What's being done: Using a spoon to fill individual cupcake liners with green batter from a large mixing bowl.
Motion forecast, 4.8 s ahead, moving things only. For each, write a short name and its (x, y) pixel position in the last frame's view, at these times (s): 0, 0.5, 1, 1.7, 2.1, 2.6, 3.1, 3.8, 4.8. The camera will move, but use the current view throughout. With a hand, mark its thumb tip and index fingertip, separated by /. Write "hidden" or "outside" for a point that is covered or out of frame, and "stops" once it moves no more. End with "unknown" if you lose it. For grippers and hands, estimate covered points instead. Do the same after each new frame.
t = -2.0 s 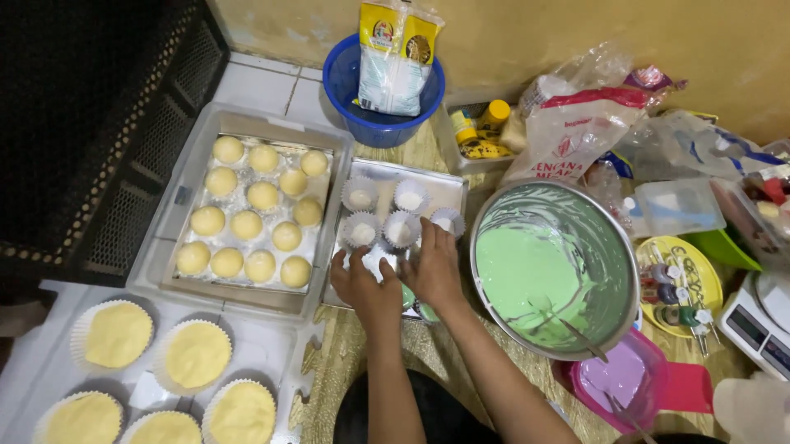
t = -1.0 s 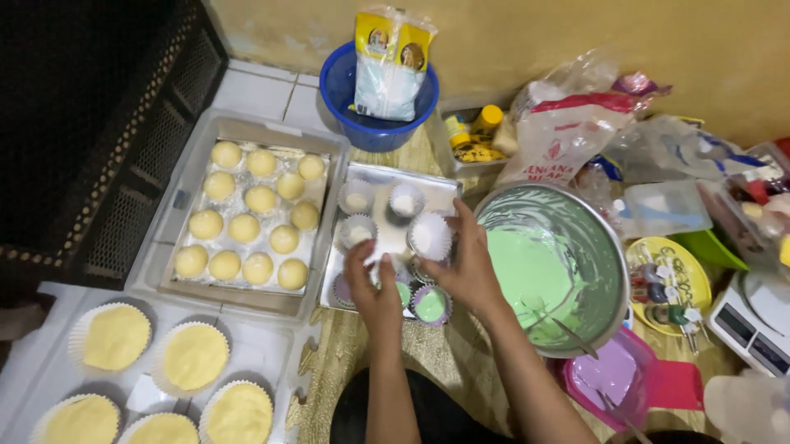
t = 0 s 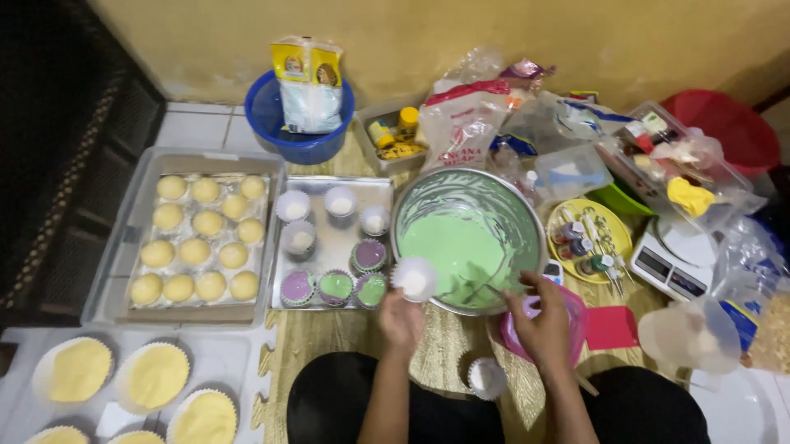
white cupcake liner in mold: (413, 280) (402, 275) (405, 276) (392, 271) (378, 247) (377, 236) (382, 232) (402, 281) (406, 272)
large steel mixing bowl: (468, 241) (468, 241) (468, 241) (468, 241) (463, 240) (476, 211) (470, 215) stops
metal spoon coated in green batter: (494, 290) (500, 282) (516, 257) (497, 291) (506, 264) (517, 247) (510, 249) (506, 253) (477, 285)
left hand: (402, 294)/(404, 271) (392, 282)/(385, 256) (398, 280)/(391, 253) (387, 275)/(376, 257) (375, 250)/(360, 234) (377, 239)/(360, 223) (386, 235)/(366, 219) (402, 292)/(387, 265) (409, 285)/(386, 259)
right hand: (507, 296)/(523, 275) (513, 293)/(519, 288) (531, 271)/(531, 264) (524, 297)/(526, 290) (528, 248)/(529, 251) (544, 247)/(545, 250) (528, 242)/(531, 248) (523, 271)/(521, 262) (504, 290)/(492, 295)

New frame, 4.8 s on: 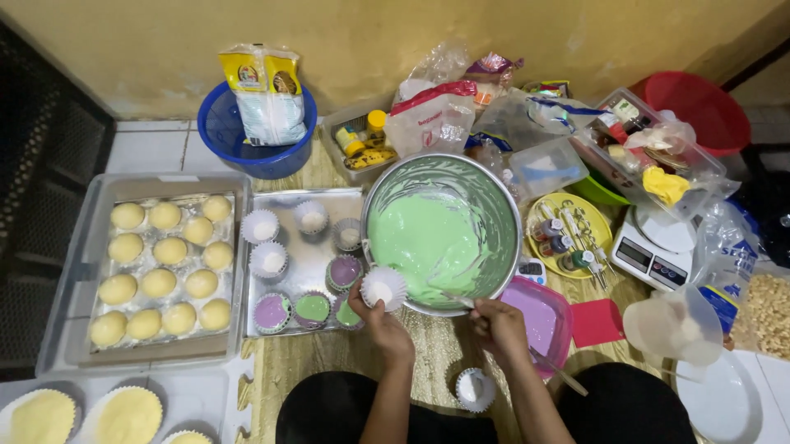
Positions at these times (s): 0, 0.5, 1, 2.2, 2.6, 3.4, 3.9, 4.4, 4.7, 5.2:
white cupcake liner in mold: (383, 289) (413, 284) stops
metal spoon coated in green batter: (454, 297) (493, 262) (462, 289) (463, 298) stops
left hand: (383, 306)/(358, 281) (407, 300)/(397, 263) stops
right hand: (482, 300)/(470, 307) (552, 294)/(542, 287) (521, 326)/(516, 317) (518, 331)/(513, 325) (516, 335)/(512, 327) (512, 337)/(509, 332) (510, 334)/(505, 330) (509, 334)/(501, 329) (512, 332)/(507, 326) (514, 329)/(508, 323)

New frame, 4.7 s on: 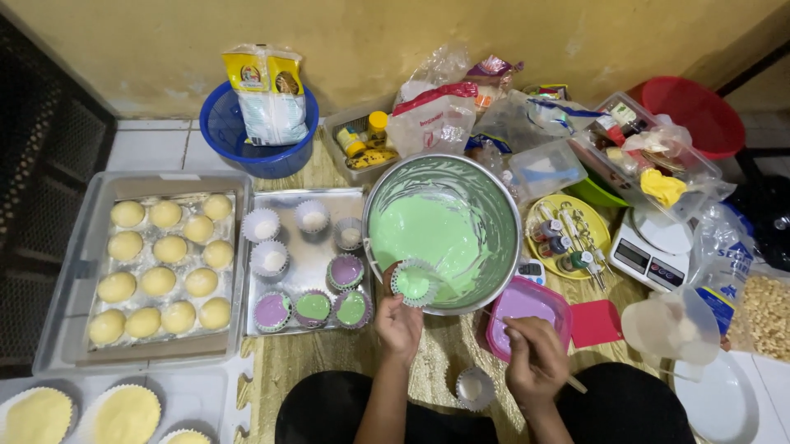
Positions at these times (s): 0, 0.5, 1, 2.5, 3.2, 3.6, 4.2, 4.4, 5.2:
metal spoon coated in green batter: (462, 298) (462, 298) (504, 262) (480, 285) (464, 298) (465, 297) (464, 297) (465, 295) (471, 295)
right hand: (512, 329)/(507, 323) (514, 327)/(509, 321) (558, 301)/(553, 292) (545, 314)/(534, 305) (520, 327)/(513, 321) (522, 328)/(514, 322) (519, 328)/(511, 320) (526, 329)/(519, 321) (533, 333)/(526, 323)

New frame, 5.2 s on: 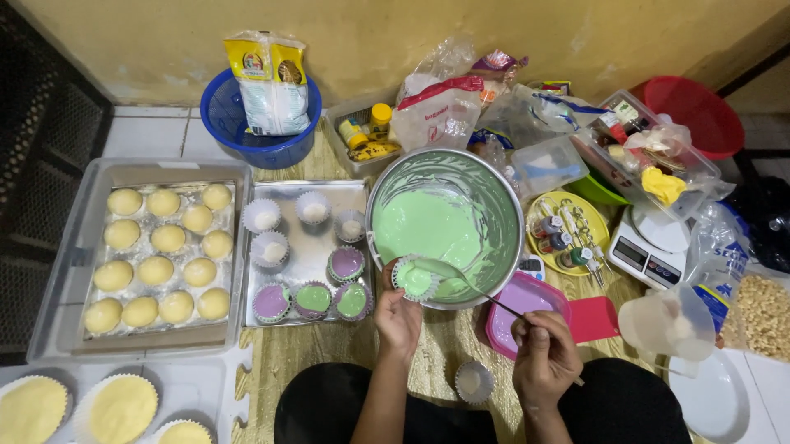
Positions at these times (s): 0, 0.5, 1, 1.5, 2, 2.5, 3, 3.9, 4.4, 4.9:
white cupcake liner in mold: (416, 279) (416, 279) (416, 278) (415, 278) (415, 277) (405, 273) (399, 275) (506, 370) (519, 387) (515, 385)
metal spoon coated in green batter: (474, 289) (466, 292) (465, 293) (475, 287) (478, 284) (491, 271) (476, 300) (491, 298) stops
metal spoon coated in purple batter: (579, 381) (579, 381) (579, 381) (579, 381) (579, 381) (579, 381) (579, 381) (629, 371) (654, 365) (632, 369)
left hand: (402, 291)/(395, 255) (402, 293)/(401, 255) (402, 291)/(399, 255) (401, 290)/(398, 254) (401, 289)/(396, 254) (391, 288)/(385, 253) (386, 294)/(382, 252) (493, 388)/(498, 343) (503, 399)/(512, 355) (500, 393)/(512, 354)
right hand: (535, 327)/(529, 318) (515, 325)/(509, 317) (516, 325)/(509, 317) (537, 329)/(529, 319) (542, 328)/(535, 320) (546, 317)/(538, 303) (485, 313)/(487, 298) (567, 352)/(566, 343) (569, 333)/(564, 320) (550, 340)/(544, 330)

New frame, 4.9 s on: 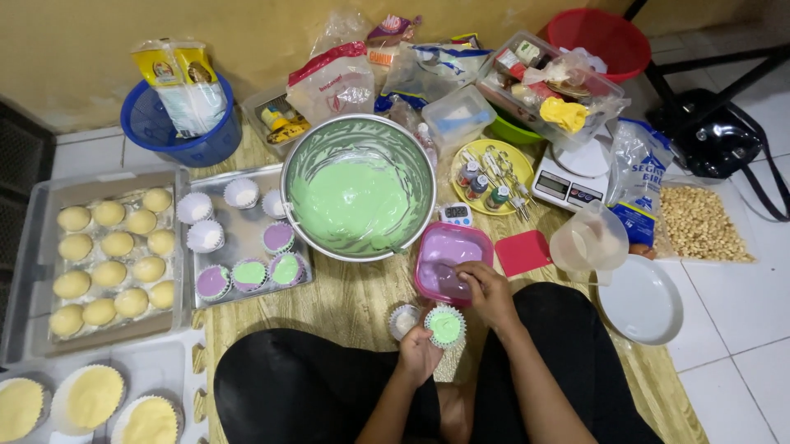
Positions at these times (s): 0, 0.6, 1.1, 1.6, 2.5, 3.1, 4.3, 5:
white cupcake liner in mold: (444, 326) (446, 328) (448, 327) (409, 306) (399, 300) (400, 300) stops
metal spoon coated in purple batter: (454, 269) (456, 272) (469, 278) (451, 280) (427, 291) (427, 294) (425, 293) (456, 281)
left hand: (429, 334)/(441, 300) (431, 336)/(441, 300) (431, 334)/(441, 296) (396, 322)/(396, 280) (393, 321)/(386, 279) (394, 322)/(387, 278) (397, 324)/(393, 281) (397, 323)/(394, 282)
right hand: (464, 278)/(457, 270) (476, 274)/(469, 267) (502, 269)/(489, 270) (517, 272)/(504, 271) (496, 295)/(486, 292) (496, 299)/(488, 297) (489, 296)/(482, 295) (524, 278)/(509, 275)

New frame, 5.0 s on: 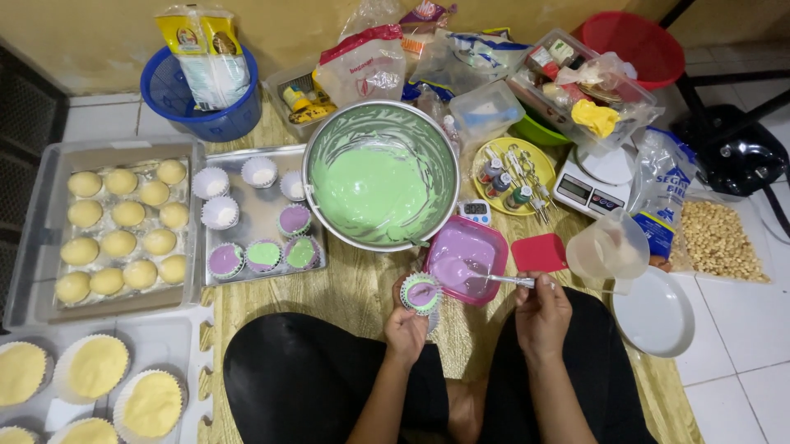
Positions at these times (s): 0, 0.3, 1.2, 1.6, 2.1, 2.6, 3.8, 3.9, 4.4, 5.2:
white cupcake liner in mold: (421, 294) (421, 293) (445, 307) (446, 305) (429, 297) stops
metal spoon coated in purple batter: (496, 277) (511, 261) (478, 271) (478, 274) (496, 269) (469, 281) stops
left hand: (412, 313)/(409, 272) (415, 314)/(409, 272) (432, 316)/(444, 295) (433, 315)/(447, 292) (417, 312)/(413, 270) (415, 311)/(402, 268) (417, 310)/(406, 269) (418, 311)/(402, 268) (419, 307)/(404, 267) (422, 307)/(408, 265)
right hand: (547, 278)/(532, 275) (565, 273)/(555, 270) (494, 281)/(487, 271) (495, 277)/(491, 271) (537, 269)/(523, 267) (530, 281)/(517, 282) (529, 279)/(517, 281) (534, 281)/(521, 282) (534, 280)/(521, 281) (527, 283)/(514, 284)

